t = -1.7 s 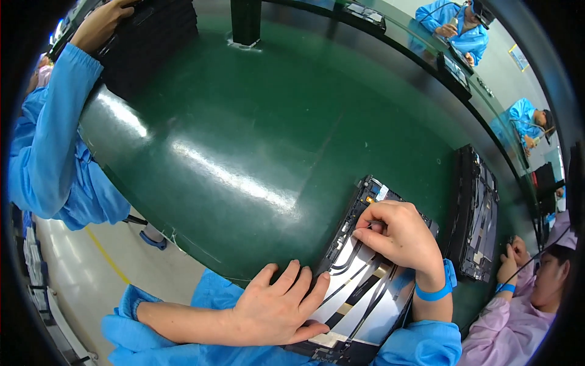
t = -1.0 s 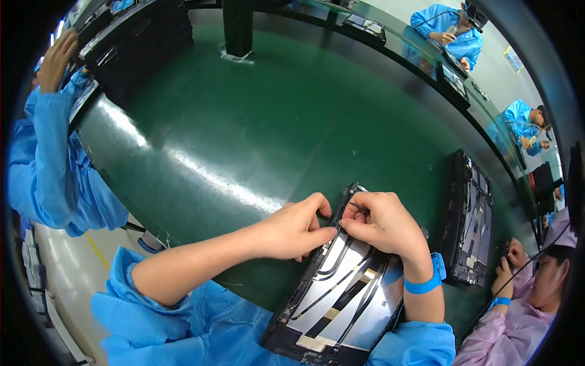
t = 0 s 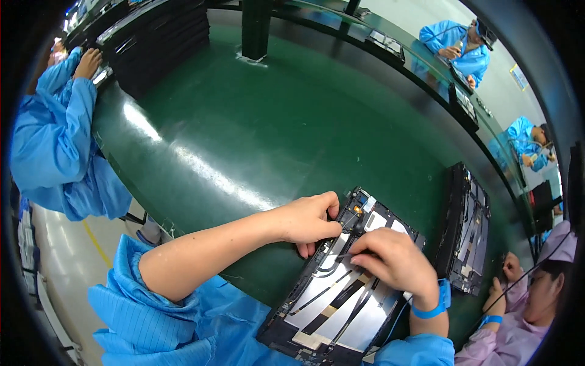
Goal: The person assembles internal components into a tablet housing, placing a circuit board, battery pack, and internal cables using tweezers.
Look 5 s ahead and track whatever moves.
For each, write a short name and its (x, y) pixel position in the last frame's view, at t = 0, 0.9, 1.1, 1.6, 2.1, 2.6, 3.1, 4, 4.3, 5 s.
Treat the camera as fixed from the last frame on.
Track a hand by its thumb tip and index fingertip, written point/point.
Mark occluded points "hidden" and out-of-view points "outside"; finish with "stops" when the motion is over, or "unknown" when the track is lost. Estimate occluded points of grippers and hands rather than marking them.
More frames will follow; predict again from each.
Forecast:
open tablet housing with silver battery: (344, 284) (348, 282) (347, 281) (343, 285) (341, 283) (341, 280) (343, 278) (353, 280) (353, 280) (264, 169)
black tweezers: (352, 253) hidden hidden (355, 220) (363, 216) (366, 215) (361, 215) (364, 212) hidden hidden
left hand: (338, 230)/(329, 219) (340, 233)/(330, 222) (337, 232)/(329, 221) (338, 235)/(332, 221) (338, 231)/(330, 219) (334, 233)/(327, 220) (333, 232)/(324, 221) (325, 251)/(333, 230) (307, 318)/(316, 257) (189, 251)/(179, 174)
right hand: (354, 261)/(355, 252) (337, 265)/(349, 264) (338, 257)/(352, 253) (363, 237)/(373, 229) (351, 225)/(356, 219) (353, 227)/(356, 224) (351, 228)/(357, 225) (350, 221)/(368, 207) (404, 263)/(418, 259) (266, 224)/(287, 225)

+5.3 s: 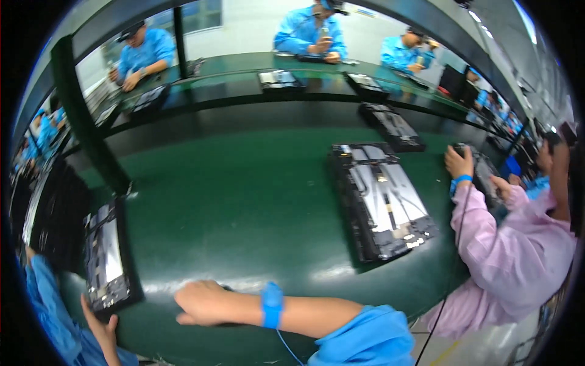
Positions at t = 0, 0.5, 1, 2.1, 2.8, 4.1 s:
open tablet housing with silver battery: (382, 197) (382, 197) (391, 198) (291, 301) (308, 317) (301, 309)
left hand: (115, 312)/(84, 293) (347, 264)/(324, 242) (375, 241)/(349, 224) outside/(246, 355) outside outside/(331, 354)
right hand: (185, 317)/(194, 301) (422, 214)/(425, 214) (434, 217)/(426, 218) (312, 242)/(321, 211) (327, 260)/(336, 230) (284, 319)/(277, 314)

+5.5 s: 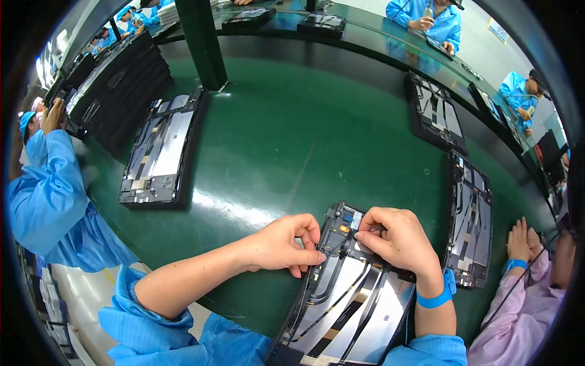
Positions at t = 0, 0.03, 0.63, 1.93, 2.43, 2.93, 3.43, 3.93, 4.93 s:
open tablet housing with silver battery: (347, 293) (347, 293) (349, 292) (351, 295) (352, 296) (367, 291) (367, 291) (365, 293) (344, 269)
black tweezers: (373, 228) (373, 228) (368, 229) (373, 243) (361, 256) (358, 264) (359, 264) (359, 267) hidden
left hand: (323, 260)/(316, 244) (323, 260)/(316, 244) (321, 260)/(314, 244) (327, 255)/(315, 247) (326, 250)/(316, 214) (342, 246)/(387, 204) (333, 253)/(376, 214) (346, 245)/(392, 222) (309, 242)/(355, 190)
right hand: (361, 236)/(367, 230) (361, 236)/(367, 229) (357, 235)/(366, 231) (358, 255)/(375, 254) (358, 263)/(367, 264) (356, 269)/(365, 266) (359, 268)/(367, 266) (358, 270)/(365, 267) (335, 250)/(333, 246)

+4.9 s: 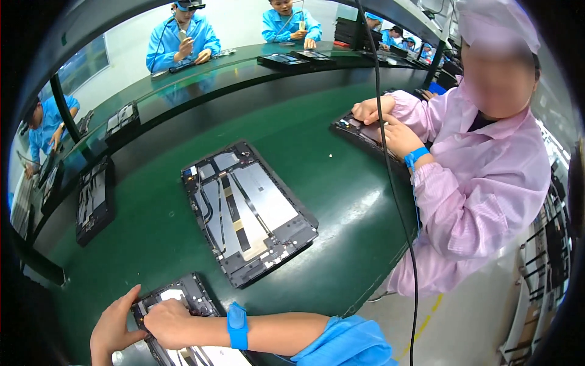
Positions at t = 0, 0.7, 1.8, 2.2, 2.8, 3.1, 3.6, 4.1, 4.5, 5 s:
open tablet housing with silver battery: (190, 337) (195, 358) (199, 355) (202, 355) (197, 356) (200, 348) (198, 343) (198, 346) (196, 347) (202, 352)
black tweezers: hidden (172, 320) (192, 293) (187, 293) (192, 307) (205, 307) (223, 299) (222, 299) (215, 295) (215, 292)
left hand: (146, 340)/(134, 288) (156, 326)/(145, 277) (206, 355)/(173, 342) (207, 339)/(179, 335) (202, 350)/(161, 320) (226, 347)/(193, 319) (229, 351)/(201, 323) (230, 351)/(207, 322) (228, 350)/(206, 321) (228, 343)/(201, 310)
right hand: (165, 332)/(166, 329) (173, 329)/(180, 321) (188, 304)/(200, 298) (185, 304)/(197, 296) (195, 313)/(202, 305) (203, 313)/(208, 305) (217, 312)/(226, 306) (217, 313)/(227, 304) (214, 311)/(226, 305) (211, 304)/(212, 290)

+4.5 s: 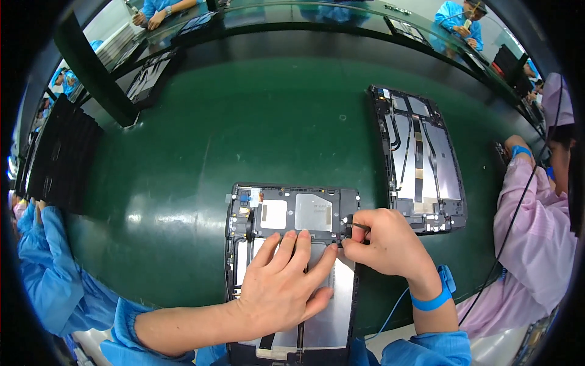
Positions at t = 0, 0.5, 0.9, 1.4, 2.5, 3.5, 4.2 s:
black tweezers: (360, 227) (369, 226) (367, 216) (370, 230) hidden hidden hidden
left hand: (327, 291)/(331, 250) (336, 283)/(332, 234) (340, 285)/(337, 235) (339, 286)/(335, 238) (340, 288)/(344, 241) (338, 293)/(335, 240) (335, 287)/(333, 234)
right hand: (349, 244)/(362, 243) (356, 236)/(364, 221) (356, 234)/(365, 224) (362, 242)/(376, 230) (337, 208)/(358, 188) (357, 249)/(375, 251) (364, 244)/(366, 243)

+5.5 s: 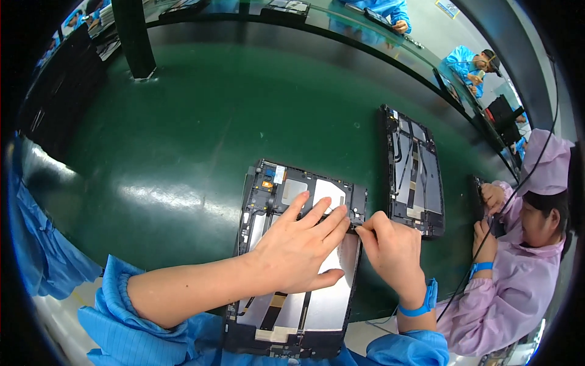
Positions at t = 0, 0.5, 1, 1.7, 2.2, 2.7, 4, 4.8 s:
open tablet housing with silver battery: (296, 258) (297, 259) (294, 258) (292, 259) (281, 273) (282, 275) (281, 269) (282, 270)
black tweezers: hidden hidden hidden hidden (284, 257) hidden (249, 267) (243, 242)
left hand: (337, 271)/(341, 220) (335, 273)/(340, 223) (334, 270)/(337, 220) (333, 271)/(336, 221) (208, 294)/(197, 272) (246, 327)/(232, 303) (242, 329)/(231, 304) (256, 322)/(237, 279)
right hand: (359, 230)/(372, 231) (361, 236)/(366, 233) (355, 230)/(368, 224) (352, 236)/(362, 228) (283, 265)/(282, 254) (244, 280)/(241, 274) (247, 276)/(250, 267) (244, 266)/(256, 252)

